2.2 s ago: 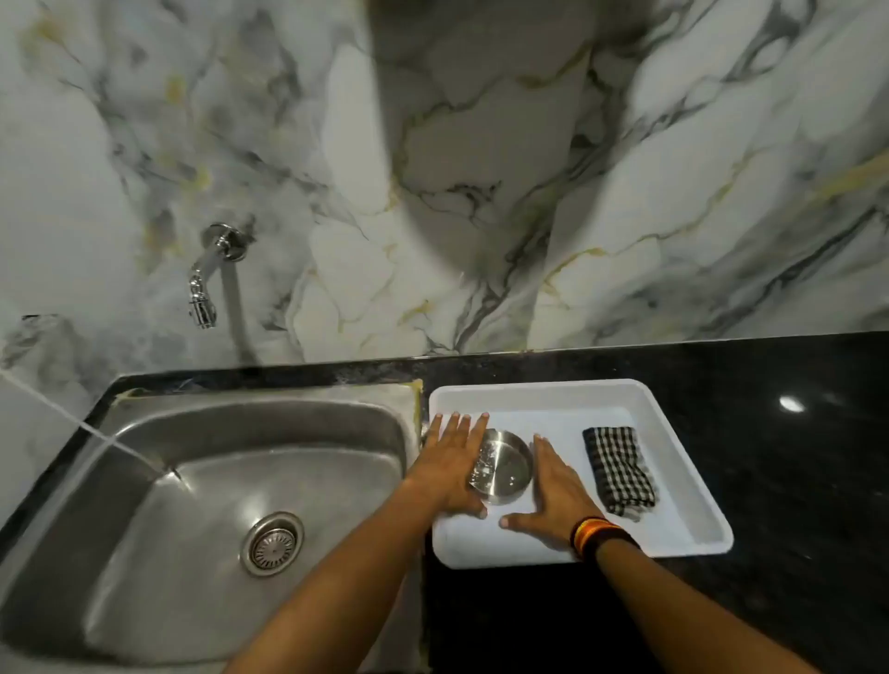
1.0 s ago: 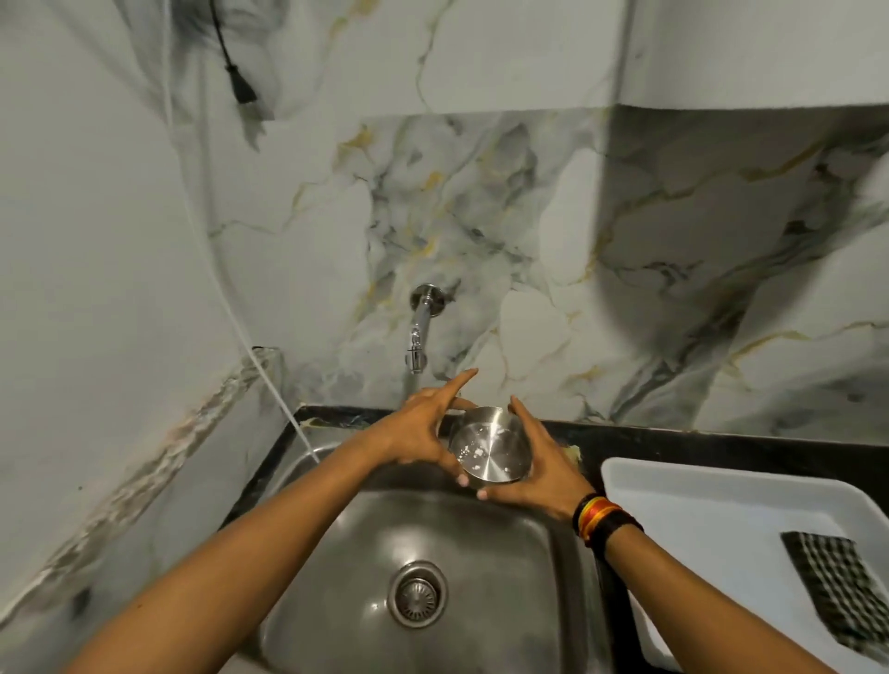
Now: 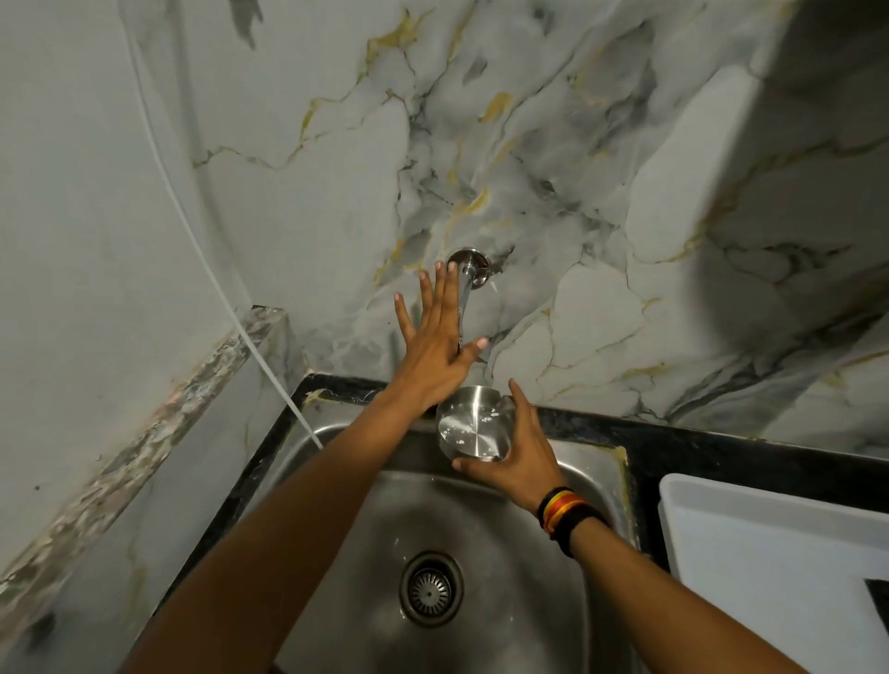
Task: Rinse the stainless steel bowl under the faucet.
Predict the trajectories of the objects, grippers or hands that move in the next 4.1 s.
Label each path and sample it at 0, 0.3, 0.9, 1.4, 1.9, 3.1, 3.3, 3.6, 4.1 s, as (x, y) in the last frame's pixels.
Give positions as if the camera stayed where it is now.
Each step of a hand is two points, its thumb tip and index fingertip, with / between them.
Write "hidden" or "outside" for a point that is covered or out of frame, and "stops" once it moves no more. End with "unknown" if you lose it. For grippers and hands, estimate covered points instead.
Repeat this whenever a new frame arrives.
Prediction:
stainless steel bowl: (476, 424) (472, 412) (478, 398) (467, 411) (471, 425) (542, 478) (533, 470) (506, 461) (511, 486)
left hand: (487, 334)/(445, 268) (488, 340)/(456, 271) (489, 343)/(459, 277) (490, 342)/(460, 278) (489, 343)/(457, 278) (486, 355)/(473, 282) stops
right hand: (453, 467)/(509, 382) (443, 449)/(504, 365) (444, 431)/(506, 356) (435, 449)/(498, 365) (441, 465)/(499, 376) (546, 529)/(549, 429) (551, 521)/(523, 433) (533, 484)/(492, 460) (565, 533)/(508, 496)

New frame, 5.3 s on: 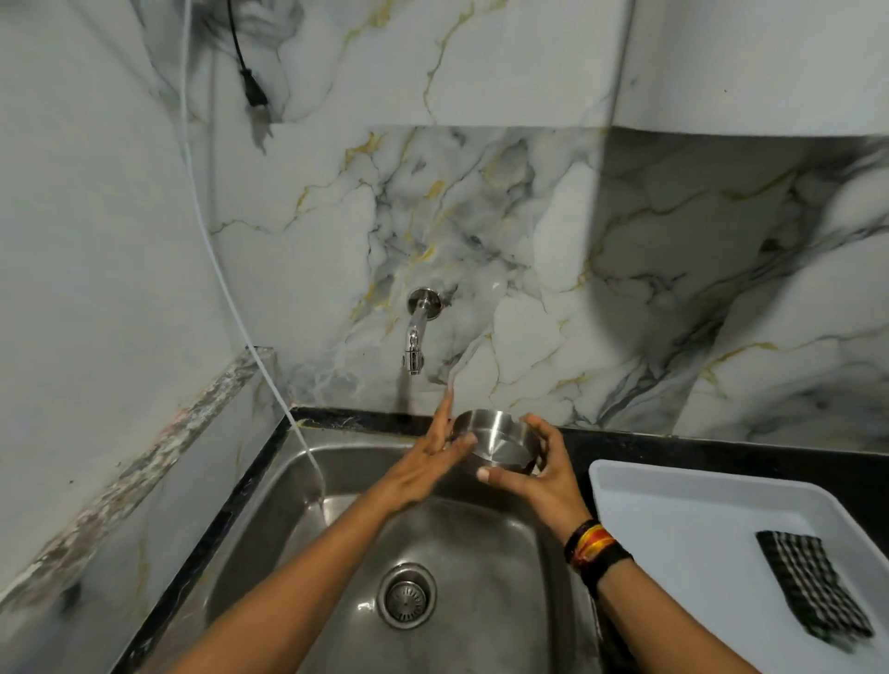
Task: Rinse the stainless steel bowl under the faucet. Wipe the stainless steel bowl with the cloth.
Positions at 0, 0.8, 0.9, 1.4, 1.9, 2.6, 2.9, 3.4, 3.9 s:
stainless steel bowl: (497, 442) (435, 480) (445, 483) (496, 499) (548, 514) (529, 495) (496, 492) (511, 473) (536, 450)
black and white checkered cloth: (814, 586) (814, 586) (814, 586) (814, 586) (811, 572) (578, 443) (495, 477) (508, 445) (535, 503)
left hand: (480, 437)/(452, 387) (429, 515)/(456, 407) (420, 516)/(472, 423) (466, 532)/(500, 432) (563, 575)/(527, 437) (555, 549)/(480, 418) (526, 550)/(467, 410) (535, 533)/(480, 387) (563, 522)/(511, 394)
right hand: (479, 481)/(521, 418) (505, 519)/(512, 459) (512, 534)/(509, 474) (657, 531)/(678, 481) (800, 604)/(819, 568) (578, 476)/(567, 438) (506, 508)/(481, 466) (534, 484)/(522, 459) (550, 503)/(529, 510)

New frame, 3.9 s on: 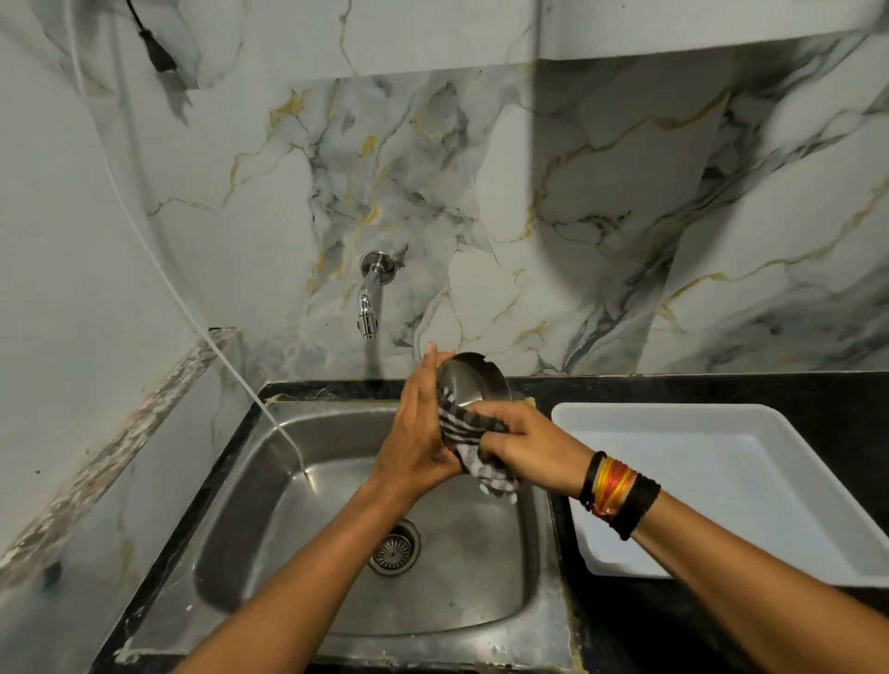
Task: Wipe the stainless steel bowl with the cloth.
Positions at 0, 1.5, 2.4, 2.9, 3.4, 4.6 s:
stainless steel bowl: (472, 393) (477, 407) (455, 409) (453, 403) (449, 407) (475, 389)
black and white checkered cloth: (472, 442) (478, 453) (528, 379) (502, 406) (497, 398) (511, 368)
left hand: (503, 457)/(443, 342) (501, 474)/(450, 350) (470, 422)/(404, 369) (472, 411)/(410, 368) (468, 415)/(416, 375) (481, 442)/(424, 322)
right hand: (487, 441)/(463, 448) (495, 453)/(462, 462) (538, 385)/(520, 385) (507, 404)/(492, 358) (488, 443)/(504, 362) (517, 376)/(492, 353)

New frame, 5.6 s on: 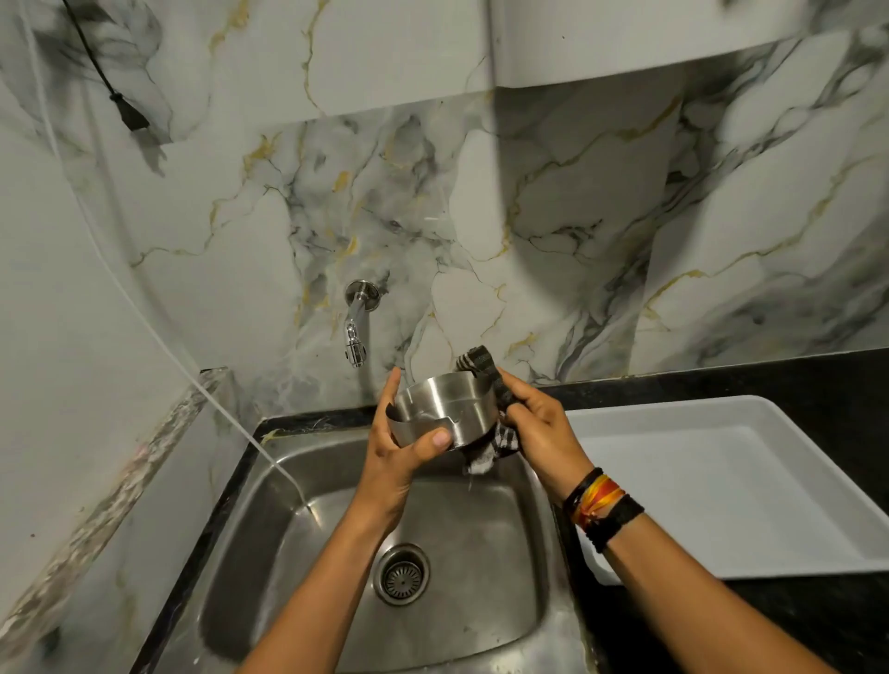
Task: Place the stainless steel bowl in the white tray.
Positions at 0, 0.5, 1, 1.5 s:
stainless steel bowl: (443, 411) (564, 429) (657, 437) (646, 455)
black and white checkered cloth: (490, 407) (741, 418) (810, 467) (810, 467)
left hand: (457, 442)/(404, 368) (585, 453)/(513, 391) (700, 473)/(595, 391) (688, 499)/(595, 405)
right hand: (507, 410)/(485, 368) (737, 427)/(729, 413) (721, 424)/(708, 426) (677, 444)/(670, 457)

